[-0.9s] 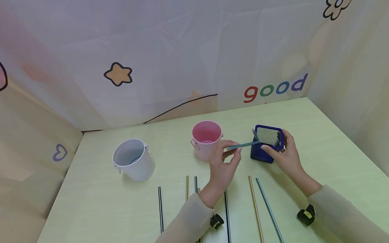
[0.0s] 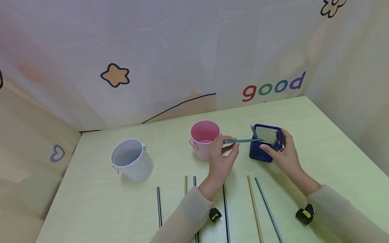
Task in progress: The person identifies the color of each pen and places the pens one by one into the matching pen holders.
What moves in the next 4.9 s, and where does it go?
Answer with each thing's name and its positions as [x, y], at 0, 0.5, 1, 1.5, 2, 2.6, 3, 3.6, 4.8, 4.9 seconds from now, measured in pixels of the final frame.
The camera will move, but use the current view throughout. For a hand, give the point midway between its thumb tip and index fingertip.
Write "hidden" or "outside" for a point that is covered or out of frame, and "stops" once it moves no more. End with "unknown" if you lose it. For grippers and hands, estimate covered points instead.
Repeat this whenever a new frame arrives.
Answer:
teal pencil: [244, 141] [248, 142] [252, 142] [254, 142] [257, 142] stops
left hand: [237, 141] [241, 141] [243, 141] [246, 141] [249, 141] [250, 140] [251, 140] [251, 141] [252, 147] [253, 148]

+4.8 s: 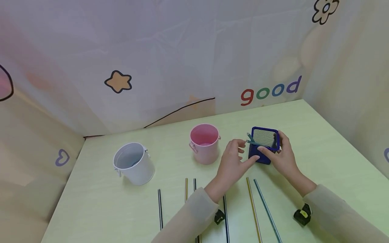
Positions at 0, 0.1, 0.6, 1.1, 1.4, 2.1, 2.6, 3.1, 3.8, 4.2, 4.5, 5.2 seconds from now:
black pencil: [226, 215] [226, 215] [226, 215] [226, 215] [226, 215] [226, 215] [225, 216] [216, 214] [206, 210] stops
left hand: [250, 148] [250, 149] [255, 155] [260, 160] [260, 163] [262, 171] [261, 173] [261, 178] [260, 181] [259, 182] [257, 182] [257, 185]

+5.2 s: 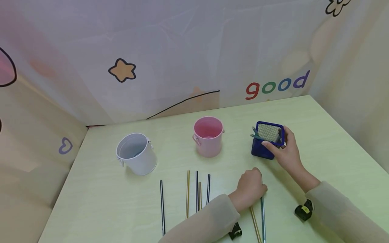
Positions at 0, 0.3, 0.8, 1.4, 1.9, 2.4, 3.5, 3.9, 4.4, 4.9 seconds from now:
teal pencil: [263, 209] [261, 209] [258, 209] [257, 208] [255, 208] [255, 206] [255, 204] [255, 203] [256, 202] [262, 199]
gold pencil: [252, 210] [250, 211] [246, 212] [247, 212] [244, 213] stops
left hand: [259, 180] [258, 181] [259, 182] [260, 181] [260, 180] [260, 178] [260, 177] [260, 175] [263, 174] [267, 171]

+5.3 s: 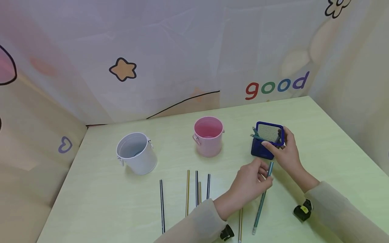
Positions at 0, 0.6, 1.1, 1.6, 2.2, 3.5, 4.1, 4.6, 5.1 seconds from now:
teal pencil: [263, 198] [266, 196] [268, 190] [269, 182] [267, 169] [261, 146] [255, 137] [253, 136] [256, 138]
left hand: [267, 171] [269, 170] [269, 167] [269, 163] [265, 158] [253, 142] [246, 134] [245, 132] [250, 135]

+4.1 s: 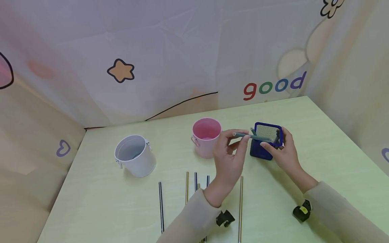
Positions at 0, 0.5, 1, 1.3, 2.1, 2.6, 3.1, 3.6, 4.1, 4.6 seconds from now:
teal pencil: [253, 137] [251, 136] [254, 138] [256, 139] [260, 142] [263, 142] stops
left hand: [244, 134] [243, 132] [248, 135] [250, 137] [258, 140] [262, 142] [264, 141] [264, 139] [264, 137] [263, 140]

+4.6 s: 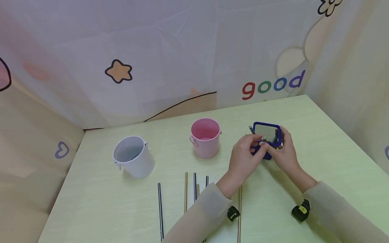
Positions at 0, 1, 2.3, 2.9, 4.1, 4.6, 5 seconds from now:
left hand: [262, 140] [256, 141] [242, 138] [232, 138] [202, 134] [193, 134] [176, 132]
right hand: [268, 133] [269, 133] [270, 141] [265, 154] [243, 170] [241, 174] [240, 177]

